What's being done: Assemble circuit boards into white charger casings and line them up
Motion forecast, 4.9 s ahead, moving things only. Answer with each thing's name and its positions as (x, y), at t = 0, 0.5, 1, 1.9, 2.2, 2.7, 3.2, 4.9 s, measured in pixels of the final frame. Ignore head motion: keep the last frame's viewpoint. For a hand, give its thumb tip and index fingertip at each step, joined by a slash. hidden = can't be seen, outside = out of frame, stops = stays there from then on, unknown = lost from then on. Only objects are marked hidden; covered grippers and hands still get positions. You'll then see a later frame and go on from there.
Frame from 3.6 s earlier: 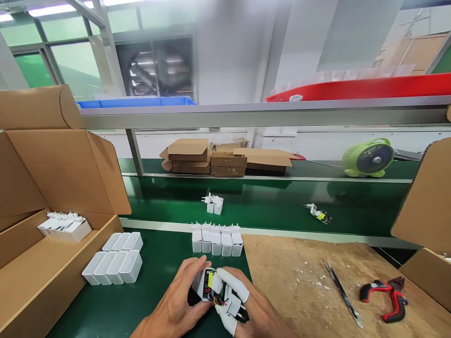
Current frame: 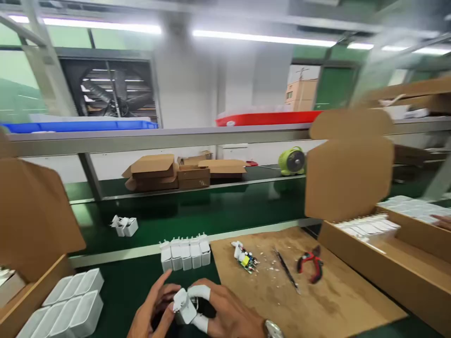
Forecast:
white charger casing: (185, 311) (181, 307) (179, 308) (182, 305) (181, 303) (187, 295) (186, 297) (157, 260)
circuit board with plug cap: (182, 300) (179, 294) (181, 295) (183, 293) (180, 291) hidden hidden hidden
left hand: (168, 300)/(170, 272) (176, 291)/(176, 287) (168, 286)/(177, 288) (172, 302)/(174, 276) (180, 309)/(180, 286) (182, 307)/(170, 276) (178, 307)/(181, 274) (117, 268)/(112, 256)
right hand: (188, 321)/(182, 302) (203, 317)/(186, 310) (200, 313)/(188, 312) (207, 313)/(186, 308) (202, 313)/(183, 304) (192, 285)/(181, 295) (188, 298)/(192, 283) unknown

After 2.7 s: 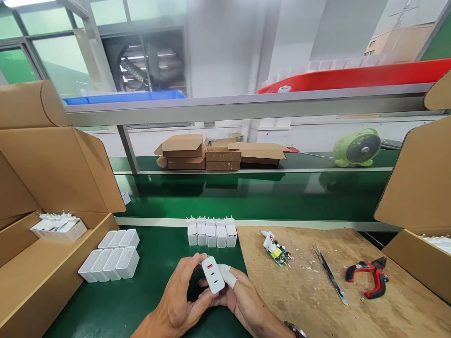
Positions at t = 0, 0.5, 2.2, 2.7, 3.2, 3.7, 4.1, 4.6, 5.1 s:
white charger casing: (213, 275) (211, 276) (184, 234) stops
white charger casing: (128, 262) (128, 262) (128, 262) (189, 272) (198, 276) (189, 269) (190, 265) (192, 265) (195, 269)
circuit board with plug cap: (278, 252) (278, 252) (278, 252) (278, 252) (289, 254) (245, 263) (211, 271) (212, 271) (216, 269)
left hand: (208, 286)/(198, 254) (203, 283)/(208, 255) (150, 234)/(146, 224) (185, 280)/(179, 286) (203, 285)/(197, 289) (189, 274)/(185, 282) (193, 272)/(187, 277) (197, 278)/(190, 276) (194, 285)/(194, 243)
right hand: (219, 268)/(206, 273) (212, 277)/(217, 265) unknown

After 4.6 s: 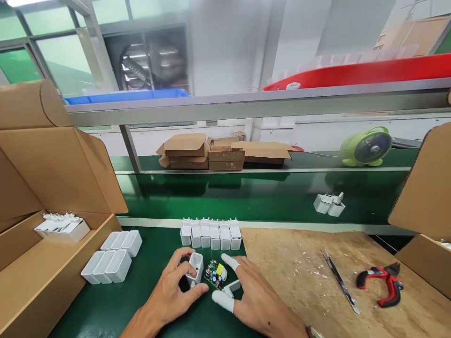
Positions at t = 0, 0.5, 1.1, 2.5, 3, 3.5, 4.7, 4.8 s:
white charger casing: (195, 269) (198, 273) (204, 285) (199, 276) stops
circuit board with plug cap: (216, 274) (219, 273) (224, 262) (212, 276) (210, 277) stops
left hand: (200, 283)/(193, 280) (198, 290)/(197, 246) (206, 310)/(209, 266) (196, 284)/(205, 259) stops
right hand: (221, 291)/(221, 259) (233, 283)/(220, 260) (236, 277)/(232, 249) (233, 297)/(215, 264) (233, 301)/(213, 264) stops

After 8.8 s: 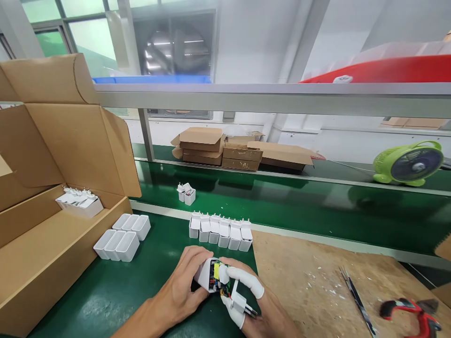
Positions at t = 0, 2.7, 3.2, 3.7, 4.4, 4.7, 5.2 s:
white charger casing: (205, 274) hidden hidden (226, 271) (219, 279) (218, 275) (225, 279)
circuit board with plug cap: (218, 276) hidden hidden (231, 261) (222, 269) (218, 262) (220, 262)

